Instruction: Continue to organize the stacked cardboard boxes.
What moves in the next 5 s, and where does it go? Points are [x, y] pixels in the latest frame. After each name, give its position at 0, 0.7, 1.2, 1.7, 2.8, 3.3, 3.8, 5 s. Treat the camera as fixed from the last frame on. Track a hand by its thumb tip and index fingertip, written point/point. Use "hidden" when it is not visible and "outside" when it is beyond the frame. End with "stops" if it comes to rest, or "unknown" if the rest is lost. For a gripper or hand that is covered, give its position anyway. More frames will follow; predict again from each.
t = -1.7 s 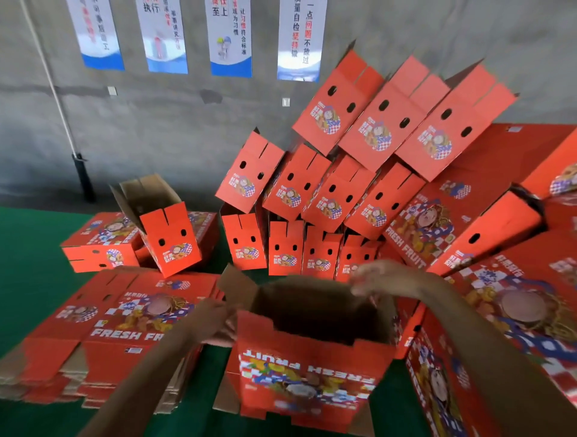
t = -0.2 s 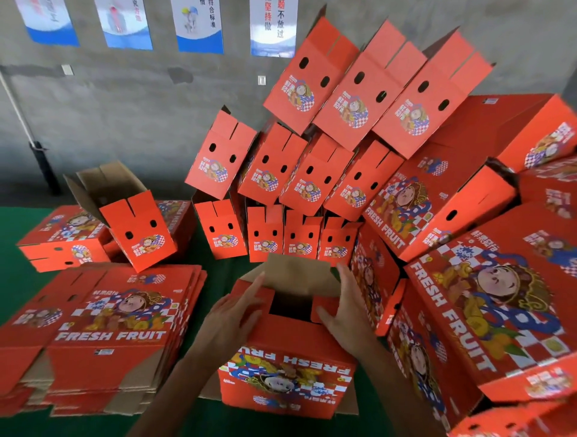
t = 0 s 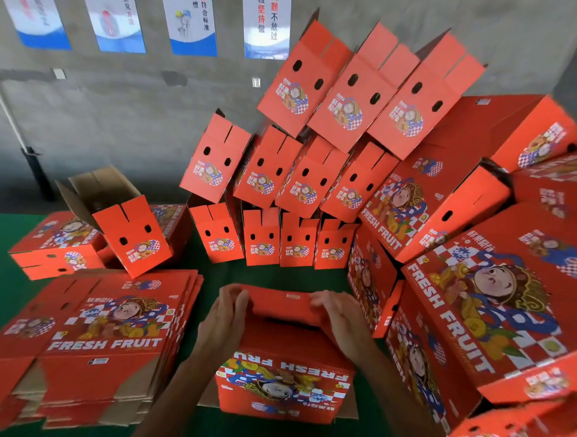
red Fresh Fruit cardboard box: [285, 353] [281, 353] [267, 355] [193, 168] [58, 135] [73, 149] stops
red Fresh Fruit cardboard box: hidden hidden [230, 309] [230, 309] [230, 309] [230, 309] [230, 309] [271, 297]
left hand: [246, 292]/[245, 292] [257, 305]/[249, 279] [239, 309]/[232, 282] [132, 175]/[153, 167] [63, 167]/[10, 144] [169, 233]/[151, 195] [257, 406]/[252, 355] [227, 258]/[224, 267]
right hand: [325, 293]/[311, 303] [347, 301]/[336, 318] [336, 349]/[331, 365] [246, 193]/[217, 165] [112, 180]/[92, 164] [198, 242]/[195, 218] [287, 407]/[289, 354] [300, 253]/[320, 254]

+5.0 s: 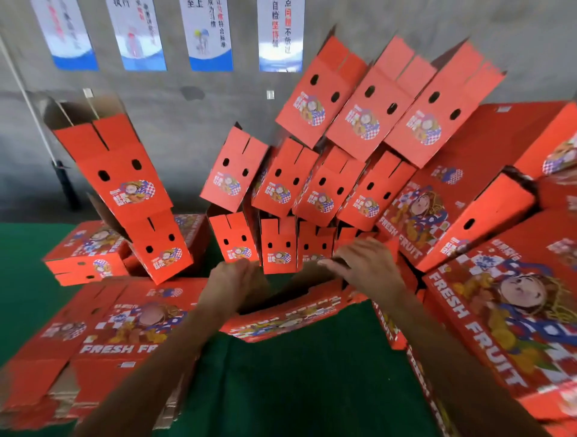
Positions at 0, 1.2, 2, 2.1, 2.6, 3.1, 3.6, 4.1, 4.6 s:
red Fresh Fruit cardboard box: [298, 302] [246, 359] [316, 353] [324, 356] [314, 368] [318, 370] [311, 393] [314, 400] [316, 402]
left hand: [250, 264]/[246, 273] [181, 362]/[181, 335] [273, 351]/[266, 302] [273, 359]/[279, 304] [280, 322]/[275, 300] [295, 338]/[294, 334] [266, 354]/[269, 332] [292, 367]/[276, 330] [282, 339]/[266, 326]
right hand: [322, 260]/[340, 261] [321, 306]/[333, 314] [366, 307]/[385, 276] [377, 306]/[419, 284] [339, 324]/[341, 300] [331, 307]/[340, 300] [331, 346]/[322, 321] [324, 356]/[322, 321] [361, 373]/[362, 384]

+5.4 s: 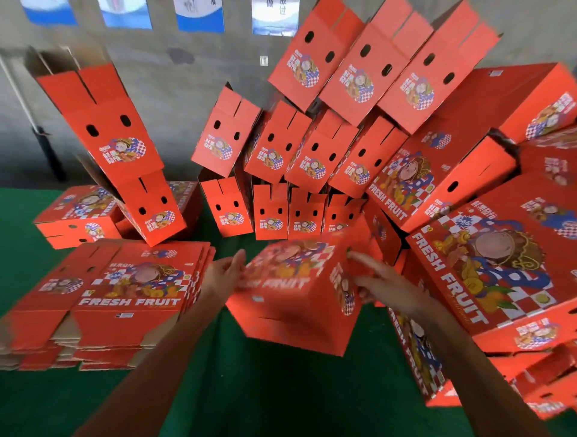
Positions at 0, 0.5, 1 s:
red Fresh Fruit cardboard box: [302, 288] [339, 252] [358, 237]
left hand: [244, 249]/[248, 269] [323, 244]/[334, 252] [354, 258]/[337, 245]
right hand: [353, 277]/[344, 252] [331, 297]/[327, 282] [342, 285]/[345, 267]

